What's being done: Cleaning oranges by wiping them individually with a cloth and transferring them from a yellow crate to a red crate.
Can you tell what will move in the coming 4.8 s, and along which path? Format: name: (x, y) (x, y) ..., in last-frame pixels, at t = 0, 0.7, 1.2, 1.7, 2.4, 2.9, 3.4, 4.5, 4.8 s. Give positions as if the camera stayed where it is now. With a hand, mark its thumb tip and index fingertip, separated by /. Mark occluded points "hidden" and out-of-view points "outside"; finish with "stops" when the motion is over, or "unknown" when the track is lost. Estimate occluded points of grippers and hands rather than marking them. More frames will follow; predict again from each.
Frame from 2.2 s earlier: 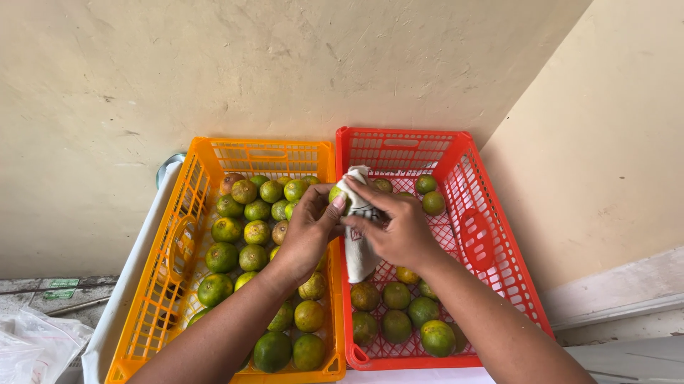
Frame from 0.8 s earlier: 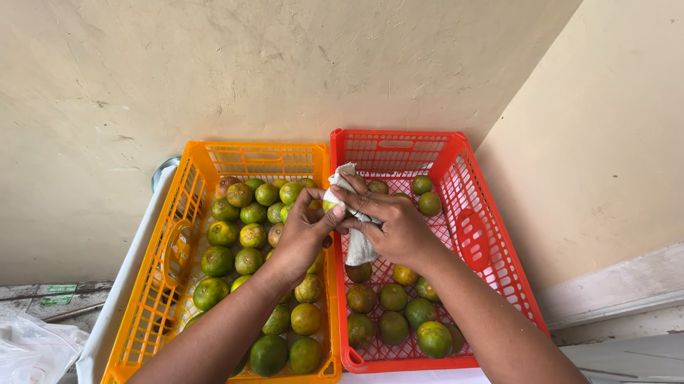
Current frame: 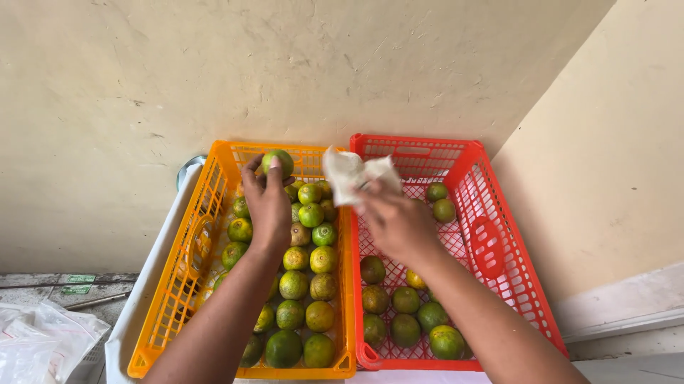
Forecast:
white cloth with printed lettering: (358, 176) (352, 185) (351, 176) (357, 183) (357, 183) (357, 183) (388, 219) (404, 227) (404, 227)
green orange: (278, 164) (284, 177) (279, 191) hidden hidden hidden hidden hidden hidden
green orange: hidden hidden hidden (455, 275) (455, 275) (455, 275) (455, 275) (456, 273) (452, 235)
left hand: (275, 161)/(265, 157) (288, 165)/(275, 168) (295, 189)/(277, 185) (289, 206)/(276, 203) (289, 211)/(279, 213) (286, 214)/(275, 206) (324, 186)/(318, 179) (345, 195)/(339, 192) (356, 204)/(351, 197)
right hand: (368, 208)/(351, 194) (374, 209)/(367, 204) (342, 193)/(337, 190) (304, 219)/(301, 203) (295, 216)/(295, 200) (293, 191)/(284, 187) (416, 202)/(408, 195) (452, 278)/(461, 270) (443, 250)/(461, 235)

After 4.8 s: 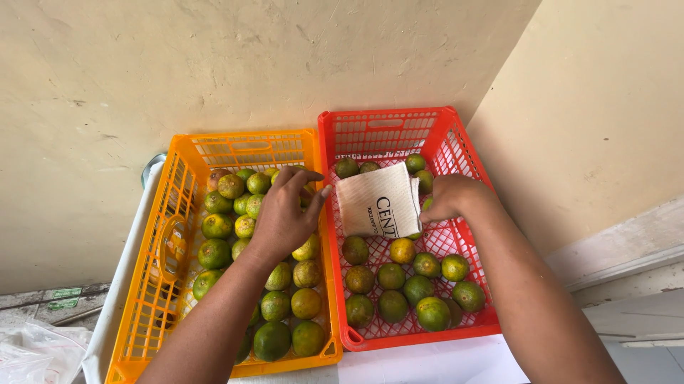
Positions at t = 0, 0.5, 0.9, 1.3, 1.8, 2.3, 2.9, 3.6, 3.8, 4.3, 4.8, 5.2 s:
white cloth with printed lettering: (378, 203) (378, 203) (378, 203) (373, 196) (390, 175) (374, 208) (335, 194) (333, 200) (343, 197) (349, 205) (346, 204) (341, 207)
green orange: (430, 207) (363, 190) (328, 185) (309, 178) (297, 175) (330, 194) (315, 175) (320, 181) (330, 181) stops
left hand: (325, 187)/(321, 181) (350, 222)/(350, 176) (347, 203)/(331, 161) (335, 187)/(313, 151) (326, 184)/(305, 161) (349, 211)/(339, 168) (324, 179)/(320, 159) (324, 180)/(327, 163) (338, 192)/(329, 162) (336, 194)/(332, 166) (333, 191)/(330, 164) (316, 180)/(323, 164)
right hand: (423, 222)/(440, 206) (353, 199)/(361, 166) (374, 203)/(360, 177) (382, 237)/(368, 224) (389, 143)/(398, 119) (378, 153)/(388, 184) (352, 186)/(336, 159) (332, 193)/(321, 155) (353, 180)/(336, 150) (354, 181)/(335, 163) (349, 179)/(331, 152) (329, 194)/(316, 159)

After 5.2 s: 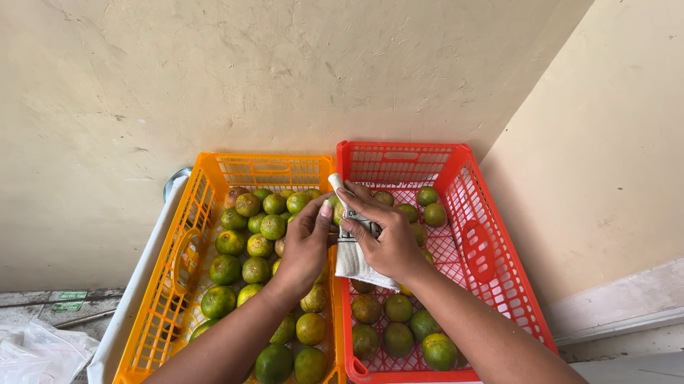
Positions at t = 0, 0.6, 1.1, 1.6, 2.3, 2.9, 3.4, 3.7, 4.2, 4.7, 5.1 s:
left hand: (331, 206)/(339, 191) (326, 202)/(339, 190) (316, 205)/(333, 200) (316, 202)/(336, 196) (336, 206)/(354, 200) (339, 209)/(353, 203) (340, 211)/(343, 207) (337, 209)/(346, 204) (340, 208)/(348, 188) (346, 220)/(354, 198) (345, 217)/(352, 203)
right hand: (343, 221)/(333, 187) (344, 223)/(338, 186) (334, 230)/(329, 191) (352, 218)/(345, 191) (351, 217)/(345, 191) (361, 209)/(351, 190) (352, 218)/(345, 194) (358, 208)/(348, 192) (356, 213)/(349, 185) (361, 206)/(350, 185) (354, 215)/(348, 194)

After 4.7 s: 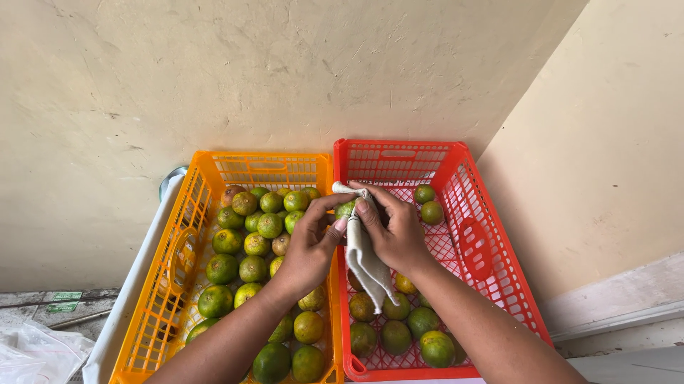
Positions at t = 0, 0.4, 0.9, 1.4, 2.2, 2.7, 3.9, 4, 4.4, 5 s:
white cloth with printed lettering: (362, 245) (356, 244) (361, 239) (360, 243) (362, 231) (368, 229) (358, 243) (358, 241) (361, 238) (363, 235)
green orange: (347, 213) (344, 213) (345, 204) (346, 207) (348, 215) (354, 214) (348, 237) (349, 235) (351, 230) (353, 223)
left hand: (343, 218)/(352, 196) (343, 215)/(349, 201) (344, 206)/(351, 198) (344, 213)/(349, 193) (342, 207)/(345, 225) (350, 221)/(355, 197) (337, 209)/(334, 257) (340, 209)/(336, 255) (344, 213)/(346, 246) (341, 216)/(344, 237)
right hand: (358, 203)/(347, 183) (351, 213)/(346, 192) (355, 209)/(352, 185) (353, 206)/(346, 182) (351, 242)/(343, 187) (356, 239)/(348, 190) (350, 263)/(347, 219) (350, 260)/(345, 214) (354, 254)/(345, 211) (355, 248)/(349, 208)

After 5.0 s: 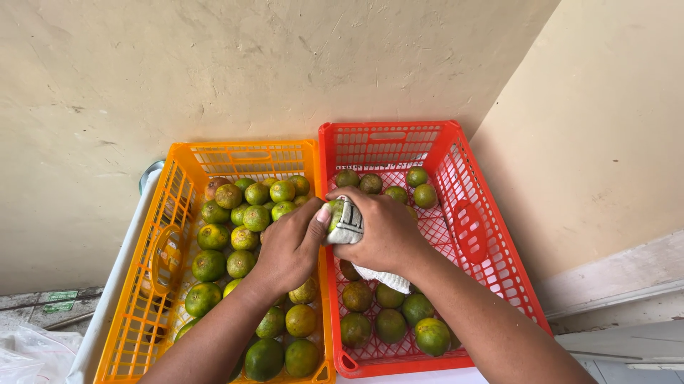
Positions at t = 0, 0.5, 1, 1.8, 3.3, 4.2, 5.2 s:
green orange: (337, 214) (337, 211) (331, 228) (334, 228) (334, 222) (336, 218) (334, 227)
left hand: (323, 207)/(329, 229) (326, 202)/(328, 216) (323, 201)/(324, 228) (327, 204)/(322, 242) (324, 216)/(328, 233) (335, 218)/(332, 225) (331, 213)/(327, 238)
right hand: (340, 240)/(332, 198) (337, 239)/(333, 194) (334, 251)/(327, 209) (335, 254)/(334, 206) (345, 251)/(333, 201) (345, 250)/(336, 207) (340, 254)/(334, 216)

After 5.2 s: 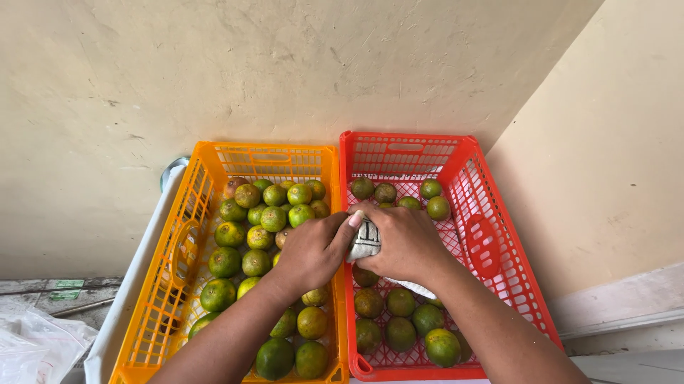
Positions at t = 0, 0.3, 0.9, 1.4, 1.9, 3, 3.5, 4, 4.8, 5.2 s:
white cloth with printed lettering: (366, 241) (373, 232) (371, 234) (366, 239) (369, 234) (372, 230) (373, 230) (368, 234) (362, 219) (370, 222)
green orange: (355, 231) (356, 221) (357, 226) (354, 234) (355, 221) (356, 219) (356, 220) (354, 221) (338, 193) (350, 202)
left hand: (354, 217)/(347, 241) (359, 226)/(352, 219) (349, 215)/(348, 214) (358, 216)/(342, 232) (357, 219)/(347, 230) (358, 225)/(358, 211) (352, 221)/(361, 199) (360, 225)/(344, 224) (334, 201)/(334, 181) (347, 214)/(349, 179)
right hand: (359, 257)/(355, 220) (361, 253)/(357, 210) (355, 253)/(352, 211) (356, 256)/(351, 210) (358, 250)/(353, 209) (358, 248)/(356, 204) (358, 250)/(359, 202) (360, 251)/(354, 200) (348, 248)/(352, 180) (369, 204)/(365, 167)

